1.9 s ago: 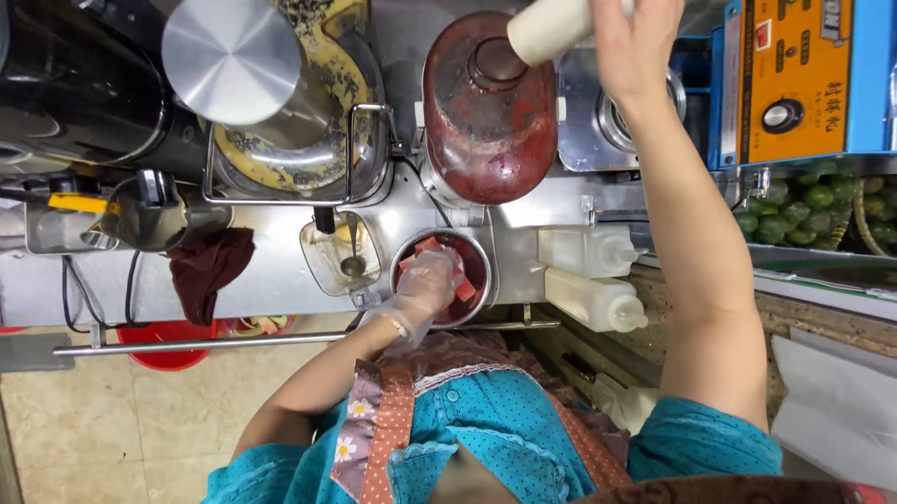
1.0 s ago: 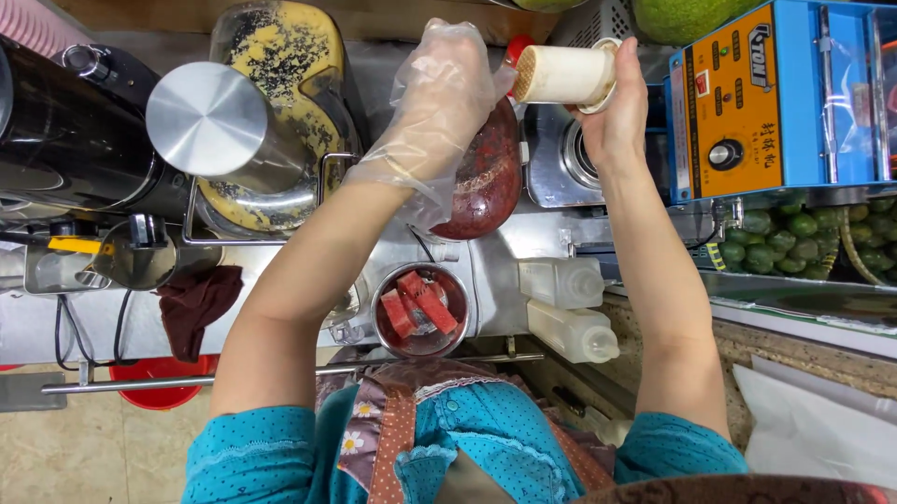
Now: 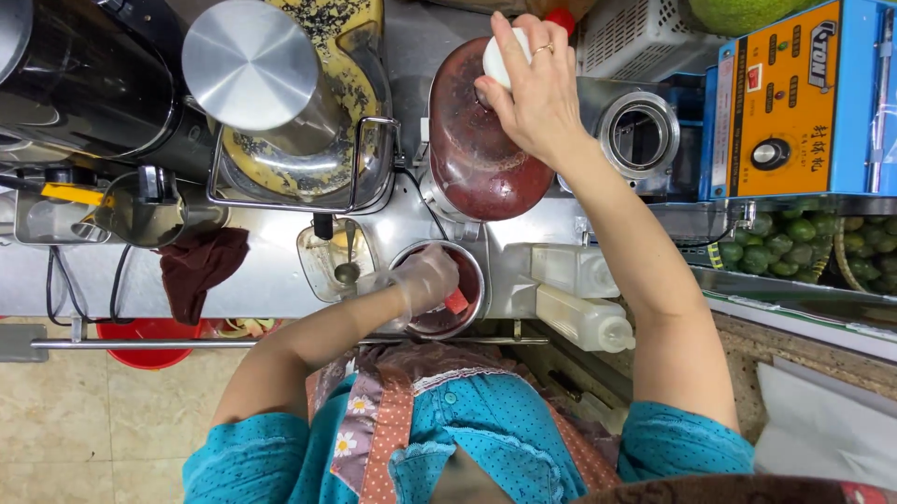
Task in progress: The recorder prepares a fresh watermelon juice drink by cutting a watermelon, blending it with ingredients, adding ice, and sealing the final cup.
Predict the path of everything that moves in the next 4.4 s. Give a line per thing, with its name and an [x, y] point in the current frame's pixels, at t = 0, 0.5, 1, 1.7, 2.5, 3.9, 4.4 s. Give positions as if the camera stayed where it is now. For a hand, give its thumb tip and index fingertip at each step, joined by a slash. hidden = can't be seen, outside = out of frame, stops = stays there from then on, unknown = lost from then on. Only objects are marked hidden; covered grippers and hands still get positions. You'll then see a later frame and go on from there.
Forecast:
white juicer pusher: [507, 57] [496, 76] [635, 16] [624, 17] [577, 19] hidden [618, 36]
watermelon piece: [453, 298] [469, 294] [534, 24] [492, 51] hidden hidden hidden
watermelon piece: [439, 271] [439, 271] [439, 271] [439, 271] [439, 271] [471, 245] [527, 60]
left hand: [438, 284]/[437, 280] [442, 273]/[443, 269] [544, 68]/[536, 19] [529, 73]/[501, 1] [553, 98]/[532, 43] [488, 263]/[471, 231] [536, 69]/outside
right hand: [480, 89]/[495, 21] [478, 101]/[494, 37] outside outside outside unknown

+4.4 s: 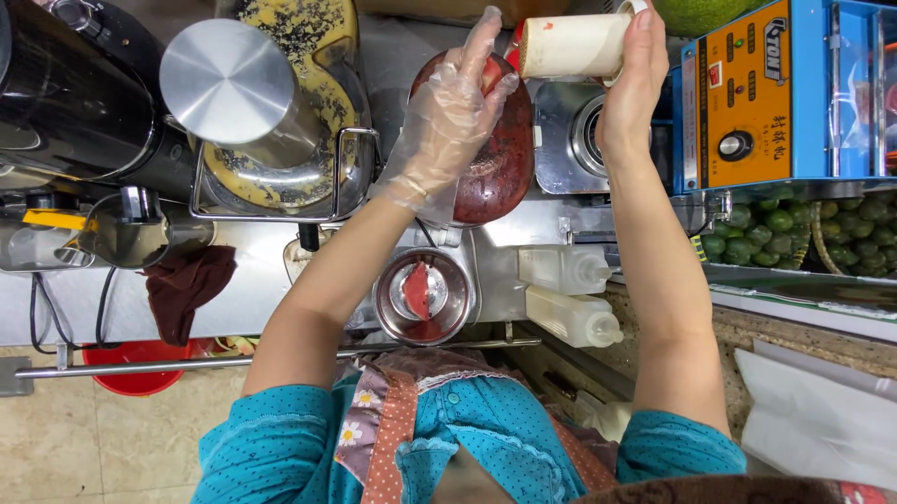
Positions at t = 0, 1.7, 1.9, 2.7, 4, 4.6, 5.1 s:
white juicer pusher: [577, 46] hidden [533, 69] [591, 63] [470, 81] [458, 90] [455, 97]
watermelon piece: [416, 291] [408, 285] [409, 307] [484, 15] hidden hidden hidden
left hand: [501, 81]/[484, 12] [427, 293]/[420, 288] [431, 304]/[431, 277] [518, 45]/[509, 6] [411, 217]/[399, 193] [403, 190]/[393, 165] [403, 184]/[395, 171]

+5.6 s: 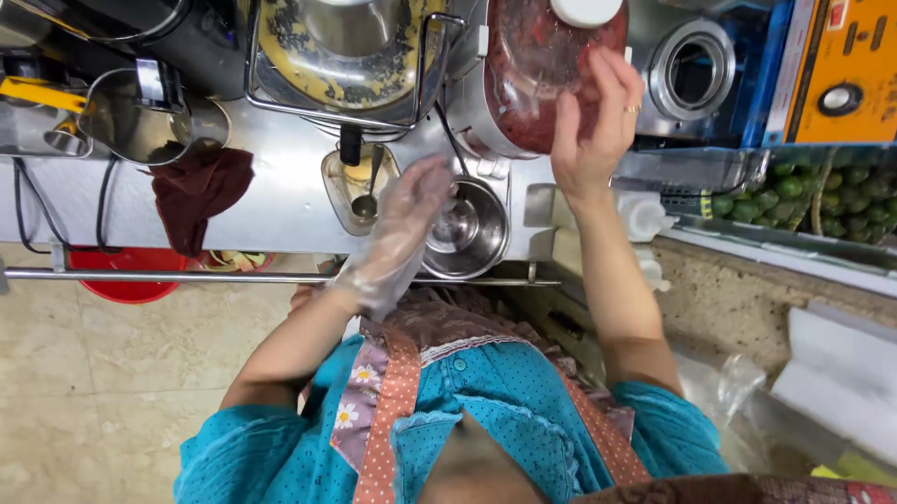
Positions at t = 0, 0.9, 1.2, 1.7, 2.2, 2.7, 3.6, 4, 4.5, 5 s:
round steel bowl: [460, 227] [376, 336] [326, 264] hidden hidden hidden hidden hidden hidden hidden
left hand: [444, 190]/[441, 158] [217, 345]/[223, 328] [224, 315]/[240, 299] [231, 249]/[241, 248] [257, 281]/[257, 280] [221, 295]/[211, 286] [221, 296]/[209, 287] [52, 318]/outside outside outside
right hand: [565, 104]/[594, 66] [397, 355]/[403, 355] [345, 282]/[351, 281] [299, 242]/[297, 230] [239, 252]/[234, 251] [185, 240]/[186, 242] [207, 275]/[207, 254] [117, 351]/[97, 333] unknown

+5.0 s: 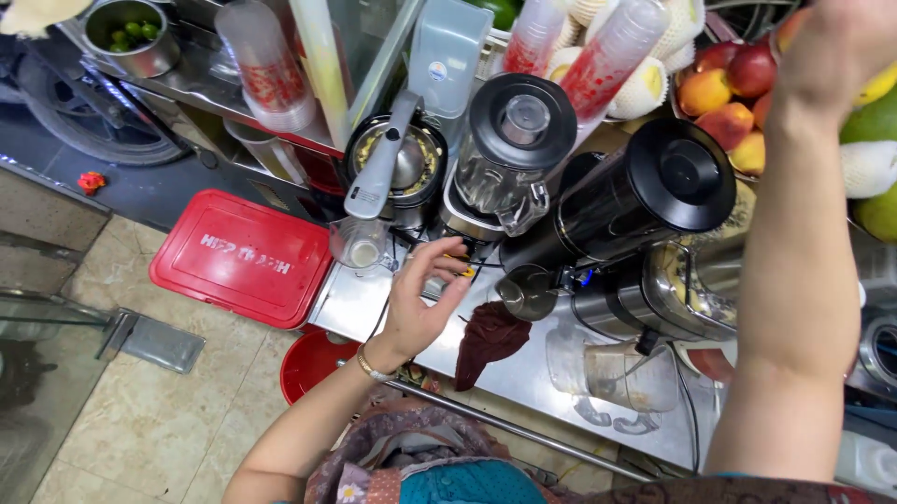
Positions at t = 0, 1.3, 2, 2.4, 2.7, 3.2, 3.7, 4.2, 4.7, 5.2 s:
clear plastic cup with red print: hidden [222, 304] [256, 222] [251, 228] [250, 230] [234, 228] [262, 241] [253, 230] [247, 225] [229, 220]
red cooler lid: [242, 258] [263, 238] [252, 168] stops
translucent ice scoop: hidden hidden hidden hidden [315, 269] [282, 277] [276, 253] [298, 247] [306, 251] [285, 271]
left hand: [463, 282]/[450, 233] [186, 342]/[223, 308] [239, 257]/[255, 215] [232, 265]/[243, 224] [232, 268]/[238, 227] [218, 269]/[227, 225] [242, 280]/[261, 243] [249, 273]/[253, 231] [242, 269]/[240, 224] [229, 262]/[220, 215]
right hand: outside/[815, 10] [284, 326]/[295, 325] [294, 272]/[299, 255] [310, 257]/[322, 257] [308, 259]/[315, 268] [283, 262]/[285, 276] [271, 253]/[284, 252] [291, 252]/[304, 251] [300, 243]/[305, 246] [279, 263]/[283, 269]

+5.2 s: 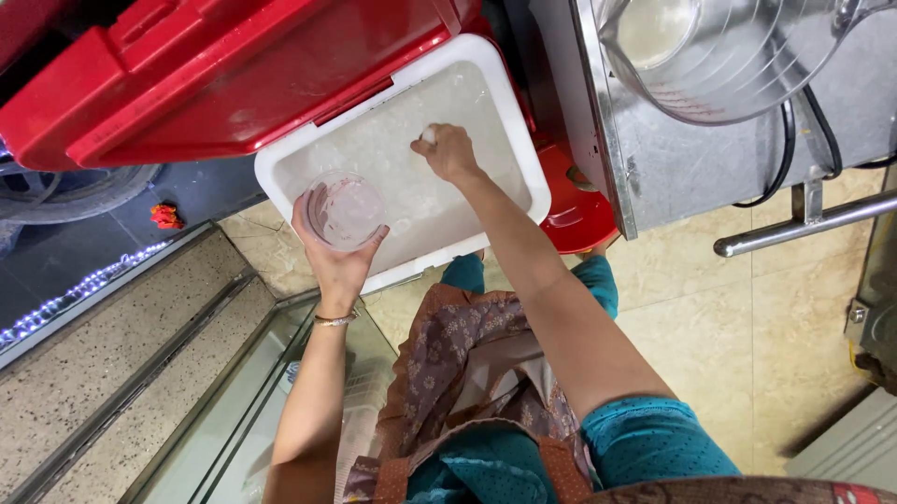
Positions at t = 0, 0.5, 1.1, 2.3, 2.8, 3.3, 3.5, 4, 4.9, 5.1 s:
clear plastic cup with red print: [345, 211] [328, 215] [398, 198] outside outside stops
red cooler lid: [231, 77] [231, 77] [231, 77] [323, 125] [404, 177] stops
translucent ice scoop: [426, 146] [428, 170] [480, 169] hidden hidden hidden hidden hidden hidden hidden
peeled sugarcane stalk: hidden hidden hidden hidden hidden hidden hidden hidden [253, 494] [206, 461]
left hand: [386, 225]/[304, 185] [378, 233]/[287, 200] [434, 222]/[359, 172] [457, 269]/[417, 216] outside outside unknown
right hand: [410, 144]/[419, 144] [428, 145]/[431, 153] [538, 138]/[517, 136] outside outside [636, 268]/[616, 210] [626, 285]/[595, 238] [702, 381]/[657, 331] [878, 476]/[825, 435] outside

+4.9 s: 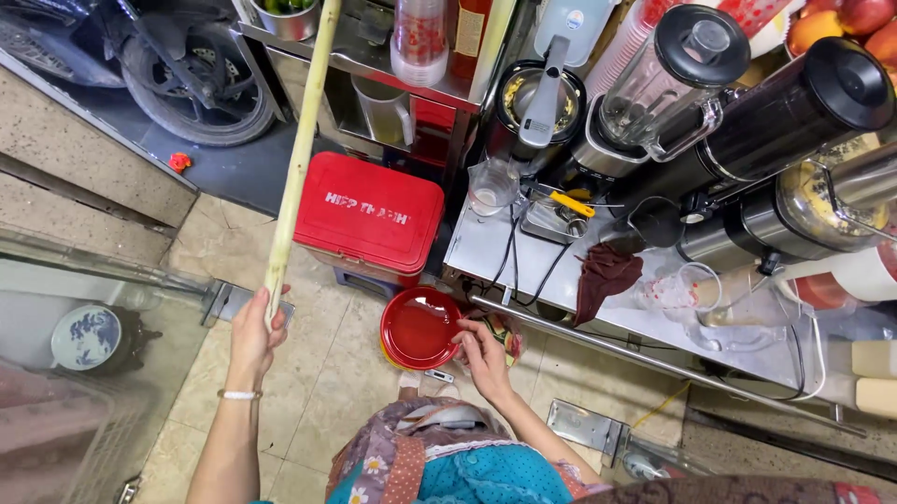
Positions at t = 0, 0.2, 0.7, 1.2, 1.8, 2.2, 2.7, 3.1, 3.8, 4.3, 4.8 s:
clear plastic cup with red print: [683, 290] [683, 290] [683, 290] [683, 290] [683, 290] [742, 293] [738, 297] [730, 292] [705, 296] stops
peeled sugarcane stalk: [303, 154] [334, 126] hidden hidden hidden hidden hidden hidden hidden hidden hidden
clear juice pitcher: [817, 290] [817, 290] [817, 290] [817, 290] [830, 295] [884, 335] [851, 289] [829, 280] [780, 283] [757, 279] [864, 344]
left hand: [262, 290]/[287, 290] [291, 231]/[320, 241] unknown
right hand: [467, 336]/[459, 324] [495, 342]/[490, 329] [610, 360]/[610, 349] [845, 329]/[851, 331] [833, 311]/[822, 318] [873, 377]/[863, 383] [833, 337]/[844, 342] [806, 330]/[819, 330] [757, 334]/[768, 328] [763, 333]/[762, 325] [850, 367]/[843, 372]

